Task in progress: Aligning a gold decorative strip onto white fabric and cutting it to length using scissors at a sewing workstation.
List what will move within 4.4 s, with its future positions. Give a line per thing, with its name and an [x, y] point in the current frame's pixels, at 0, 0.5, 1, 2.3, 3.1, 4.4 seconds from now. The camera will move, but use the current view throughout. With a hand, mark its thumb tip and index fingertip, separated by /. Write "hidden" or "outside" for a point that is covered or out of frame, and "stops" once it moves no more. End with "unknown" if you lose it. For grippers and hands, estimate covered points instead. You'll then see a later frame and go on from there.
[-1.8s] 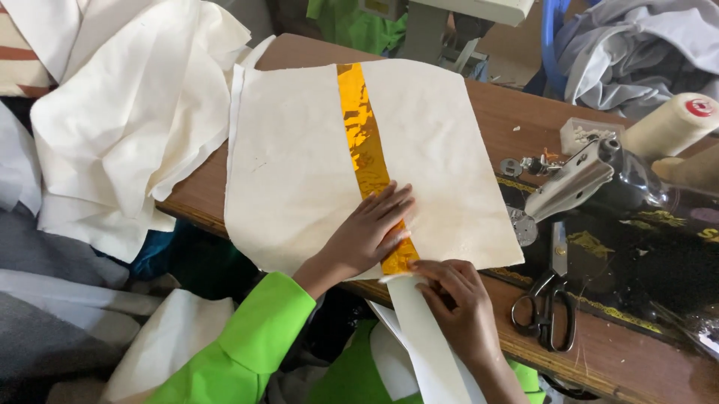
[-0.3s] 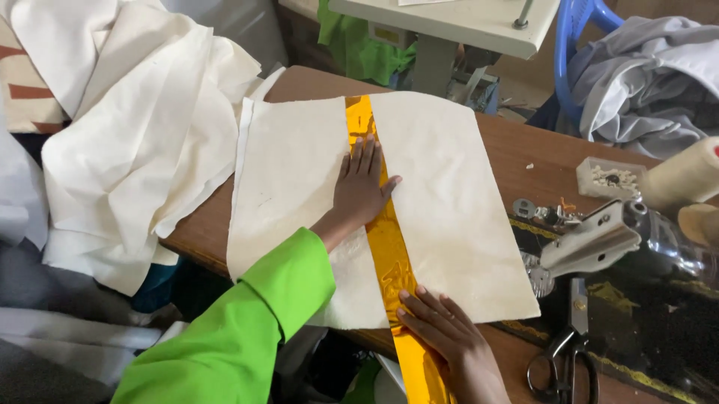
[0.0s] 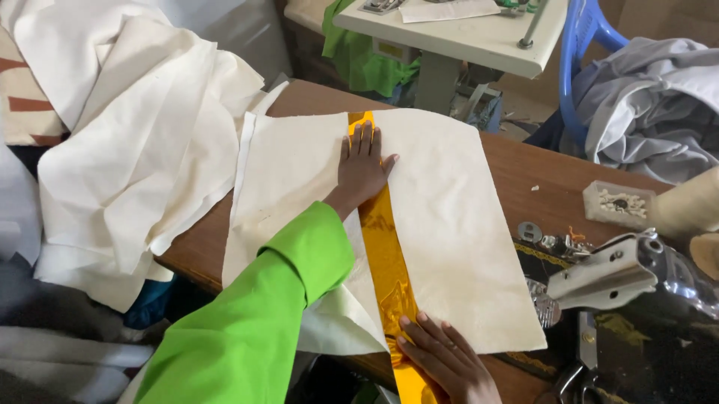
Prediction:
long gold foil strip: [382, 241] [382, 241] [382, 241] [388, 265] [388, 261] [390, 257]
black-handled scissors: [584, 370] [584, 370] [584, 370] [584, 370] [583, 378] [590, 399]
left hand: [395, 156]/[377, 127] [390, 124]/[367, 103] [409, 196]/[390, 157] [404, 329]/[408, 317] outside/[432, 379] [410, 399]/[438, 388]
right hand: [412, 391]/[399, 338] [400, 385]/[397, 335] [408, 376]/[399, 335] outside/[419, 384] outside outside

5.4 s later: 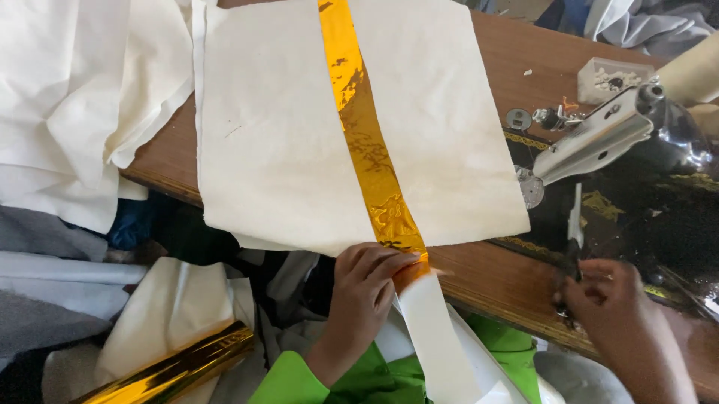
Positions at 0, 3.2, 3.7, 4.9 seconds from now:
long gold foil strip: [362, 135] [355, 143] stops
black-handled scissors: [574, 256] [540, 244] [524, 244] [496, 248]
left hand: [393, 269]/[414, 254] [385, 276]/[394, 262] [381, 279]/[390, 264] [369, 279]/[384, 268]
right hand: [560, 281]/[590, 273] [587, 281]/[576, 221] [567, 279]/[586, 251] [537, 281]/[562, 256]

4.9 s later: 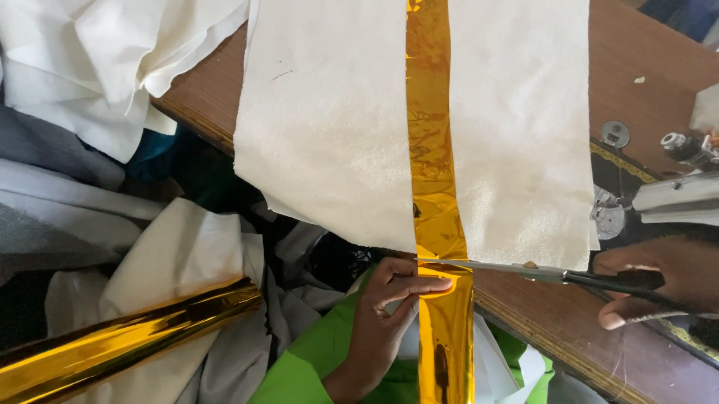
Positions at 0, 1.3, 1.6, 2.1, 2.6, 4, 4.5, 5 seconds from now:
black-handled scissors: [565, 277] hidden [713, 385] [684, 365] outside [656, 351] outside outside
short gold foil offcut: hidden [447, 373] [498, 384] outside [511, 392] [473, 395] [456, 393] outside
white backing paper strip: [490, 365] outside outside outside outside outside outside outside
left hand: [426, 287]/[446, 279] [429, 322]/[456, 320] [462, 337]/[508, 339] [511, 373]/[525, 341] [542, 385]/[550, 355] [526, 363]/[521, 336] [514, 354]/[489, 359] [491, 391]/[482, 390]

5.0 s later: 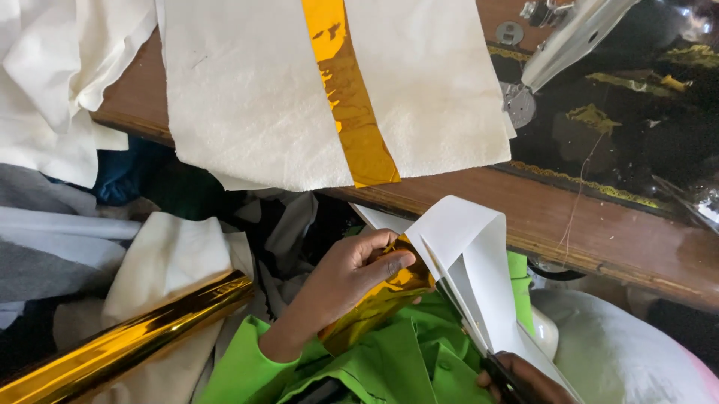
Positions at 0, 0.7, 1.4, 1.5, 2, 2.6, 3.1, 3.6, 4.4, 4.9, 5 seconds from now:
black-handled scissors: [481, 350] [462, 354] [460, 350] [460, 349] [575, 262] [570, 168] stops
short gold foil offcut: [379, 294] [358, 316] [349, 315] [346, 315] [323, 304] [354, 312] [382, 312] [430, 331] [470, 369] [465, 375] [469, 380]
white backing paper strip: [483, 264] [459, 282] [461, 281] [449, 289] [449, 289] [449, 289] [466, 288] [504, 293] [597, 329] [594, 333] [591, 348]
left hand: [412, 256]/[415, 266] [386, 276]/[401, 267] [379, 278]/[380, 290] [376, 278]/[374, 290] [352, 267]/[356, 276] [382, 274]/[384, 277] [407, 265]/[392, 292] [443, 289]/[462, 258] [516, 335]/[507, 329] [509, 342]/[504, 339] [507, 342]/[510, 341]
right hand: [502, 392]/[478, 366] [476, 403]/[473, 393] [459, 391]/[486, 399] [460, 392]/[487, 396] [586, 311]/[567, 298] [510, 261]/[507, 264] [471, 308]/[491, 300] [556, 333]/[544, 304] [639, 310]/[591, 262] [614, 299]/[586, 281] [602, 294]/[566, 269]

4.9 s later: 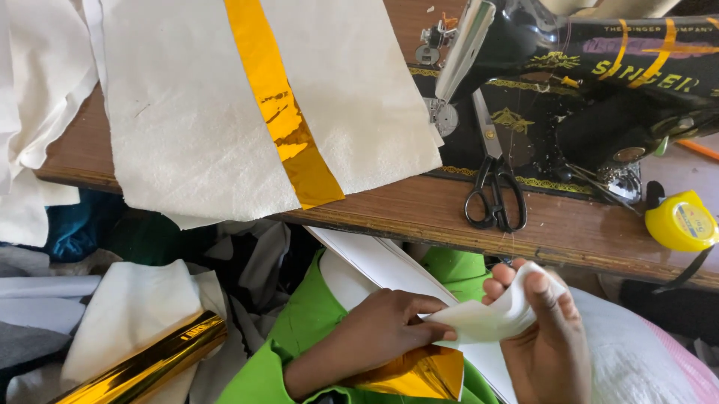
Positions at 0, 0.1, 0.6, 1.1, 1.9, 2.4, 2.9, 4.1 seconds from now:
long gold foil strip: [272, 90] [272, 90] [272, 90] [272, 90] [272, 90] [272, 90] [272, 90] [262, 65]
short gold foil offcut: [418, 374] [422, 378] [438, 382] [418, 352] [444, 311] [572, 303] hidden hidden
white backing paper strip: [500, 309] [500, 322] [499, 355] [687, 332] hidden hidden hidden hidden
left hand: [453, 334]/[452, 333] [451, 334]/[458, 334] [463, 342]/[481, 344] [449, 297]/[466, 278] [447, 283]/[457, 266] [393, 267]/[403, 257] [310, 192]/[303, 167] [349, 145]/[352, 108]
right hand: [536, 278]/[516, 265] [527, 275]/[500, 258] [470, 358]/[447, 335] [692, 368]/[707, 344] [520, 344]/[492, 334] [601, 325]/[593, 314] [480, 298]/[466, 263] [382, 145]/[385, 137]

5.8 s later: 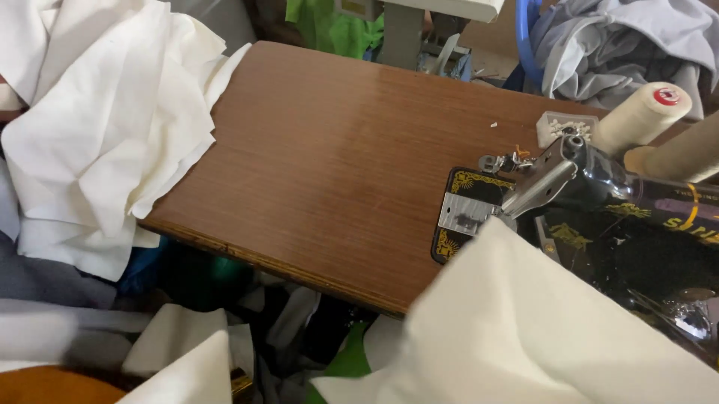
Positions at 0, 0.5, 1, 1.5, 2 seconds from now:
white fabric panel: hidden [384, 367] [342, 351] [350, 270] [366, 276]
long gold foil strip: hidden [377, 336] [398, 312] [405, 215] [326, 245]

